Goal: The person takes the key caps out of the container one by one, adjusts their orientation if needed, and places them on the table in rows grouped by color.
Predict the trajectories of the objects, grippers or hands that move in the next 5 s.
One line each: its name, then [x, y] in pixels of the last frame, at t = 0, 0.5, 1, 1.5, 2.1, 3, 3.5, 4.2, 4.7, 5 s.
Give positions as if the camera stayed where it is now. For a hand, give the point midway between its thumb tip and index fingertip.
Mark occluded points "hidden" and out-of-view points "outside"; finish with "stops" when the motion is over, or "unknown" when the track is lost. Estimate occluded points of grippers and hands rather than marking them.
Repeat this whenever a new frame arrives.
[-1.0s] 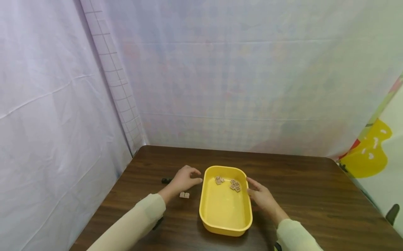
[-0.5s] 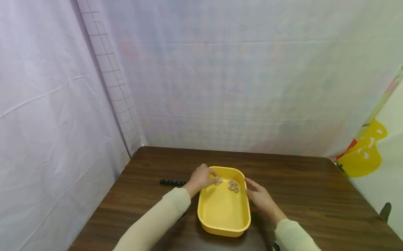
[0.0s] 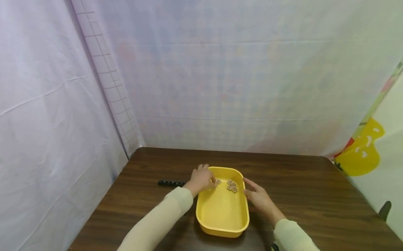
beige keycap: hidden hidden [215, 179] [215, 175] [213, 176] [212, 172] [203, 172] [173, 188] [173, 196] [174, 196]
left hand: [221, 183] [221, 183] [223, 179] [222, 175] [220, 175] [220, 171] [210, 170] [181, 187] [180, 195] [181, 196]

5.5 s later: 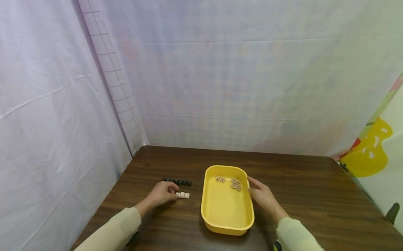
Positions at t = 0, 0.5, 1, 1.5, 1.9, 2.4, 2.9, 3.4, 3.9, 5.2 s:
beige keycap: [219, 179] [219, 179] [219, 179] [219, 179] [218, 179] [220, 170] [218, 173] [199, 173] [175, 185] [173, 194]
left hand: [185, 191] [207, 176] [225, 174] [225, 178] [224, 179] [226, 169] [225, 172] [207, 173] [183, 184] [180, 192]

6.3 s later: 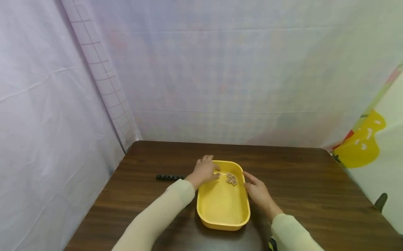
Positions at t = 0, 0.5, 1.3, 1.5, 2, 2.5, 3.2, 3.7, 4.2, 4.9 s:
beige keycap: [219, 175] [217, 176] [219, 171] [218, 166] [213, 169] [211, 170] [208, 169] [189, 171] [163, 182] [164, 192]
left hand: [225, 172] [225, 175] [226, 169] [225, 165] [220, 169] [218, 169] [216, 168] [198, 169] [171, 180] [171, 191]

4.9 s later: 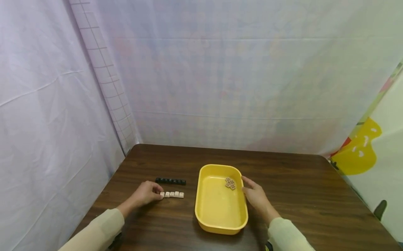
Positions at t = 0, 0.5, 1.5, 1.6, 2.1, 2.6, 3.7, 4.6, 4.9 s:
beige keycap: [228, 185] [228, 185] [228, 185] [228, 185] [226, 189] [226, 187] [218, 177] [162, 181] [155, 190]
left hand: [170, 193] [171, 191] [232, 177] [233, 179] [233, 183] [233, 186] [225, 175] [172, 179] [164, 190]

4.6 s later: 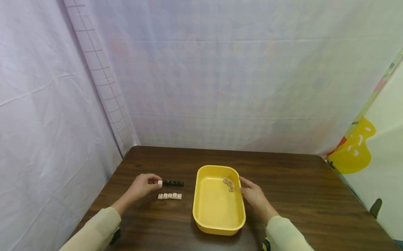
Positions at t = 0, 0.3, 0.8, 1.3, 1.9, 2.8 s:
beige keycap: [160, 183] [153, 191] [155, 196] stops
left hand: [169, 181] [162, 191] [163, 196] [164, 192] [197, 174] [234, 188]

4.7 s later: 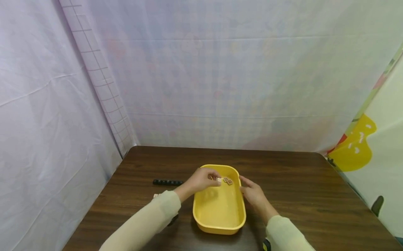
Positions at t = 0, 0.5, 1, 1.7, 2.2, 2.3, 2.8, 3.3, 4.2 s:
beige keycap: [219, 180] [204, 177] [169, 177] [150, 193] stops
left hand: [226, 179] [211, 176] [177, 176] [158, 193] [160, 192] [160, 188] [187, 179] [221, 177] [230, 181]

